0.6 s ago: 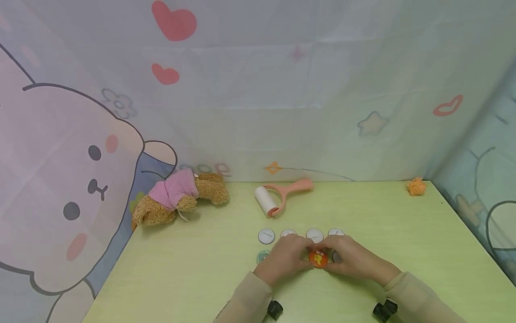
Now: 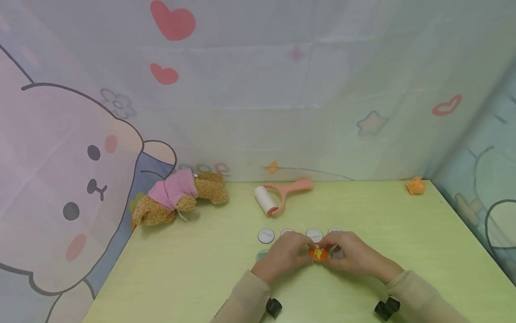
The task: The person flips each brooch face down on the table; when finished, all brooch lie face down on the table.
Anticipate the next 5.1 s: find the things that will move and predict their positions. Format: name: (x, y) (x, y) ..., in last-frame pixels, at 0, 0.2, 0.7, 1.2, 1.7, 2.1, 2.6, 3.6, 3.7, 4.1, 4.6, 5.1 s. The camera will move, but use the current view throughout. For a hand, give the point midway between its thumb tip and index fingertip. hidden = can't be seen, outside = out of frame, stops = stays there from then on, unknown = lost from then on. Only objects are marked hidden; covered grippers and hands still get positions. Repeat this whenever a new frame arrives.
left hand: (310, 249) (310, 247) (309, 244) (310, 240) (310, 240) (310, 240) (308, 239) (309, 243) (309, 243) (308, 244) (310, 246) (309, 250)
right hand: (313, 249) (313, 249) (313, 248) (315, 243) (314, 242) (314, 241) (315, 238) (314, 245) (314, 245) (313, 246) (313, 249) (312, 250)

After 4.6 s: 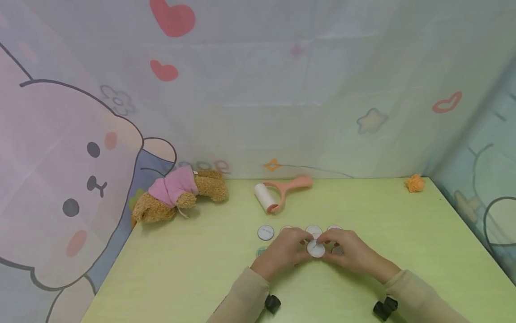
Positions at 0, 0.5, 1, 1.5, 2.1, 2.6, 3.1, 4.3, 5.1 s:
left hand: (310, 243) (309, 247) (309, 248) (309, 247) (301, 239) (287, 242) (281, 245) stops
right hand: (313, 246) (312, 247) (313, 249) (313, 248) (312, 242) (298, 244) (289, 248) (288, 249) (285, 249)

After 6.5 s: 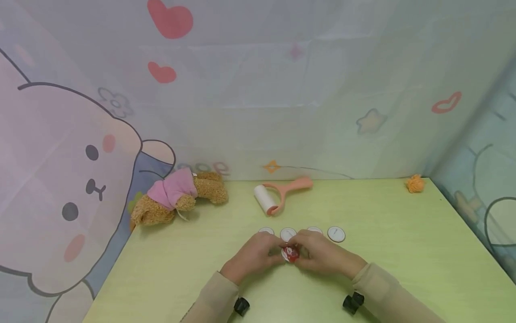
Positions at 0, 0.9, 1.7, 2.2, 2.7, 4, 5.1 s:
right hand: (287, 249) (289, 246) (289, 242) (289, 238) (289, 236) (288, 246) (289, 248)

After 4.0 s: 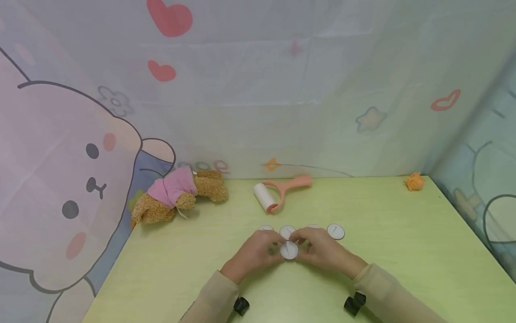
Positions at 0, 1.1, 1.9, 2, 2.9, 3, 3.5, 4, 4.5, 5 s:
left hand: (282, 245) (281, 249) (281, 249) (281, 249) (275, 245) (272, 244) (261, 248) stops
right hand: (288, 243) (289, 246) (289, 245) (289, 245) (284, 242) (283, 240) (272, 244) (267, 249) stops

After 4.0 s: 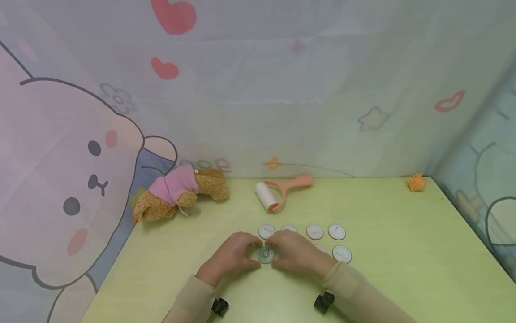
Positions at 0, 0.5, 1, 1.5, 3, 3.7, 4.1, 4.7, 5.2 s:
green round brooch with white back: (265, 255) (266, 255) (265, 255) (266, 254) (263, 250) (261, 246) stops
left hand: (259, 250) (259, 250) (260, 250) (261, 249) (259, 246) (255, 241) stops
right hand: (268, 248) (267, 249) (266, 249) (266, 249) (265, 245) (265, 241) stops

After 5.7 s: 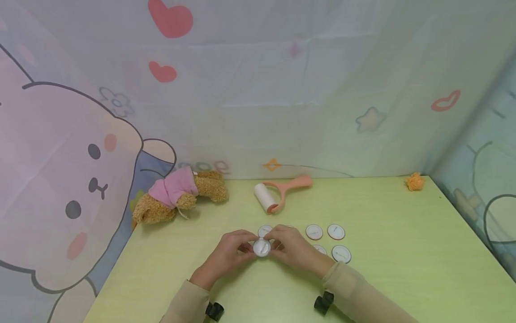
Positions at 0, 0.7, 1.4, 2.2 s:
right hand: (263, 241) (262, 246) (264, 247) (281, 236)

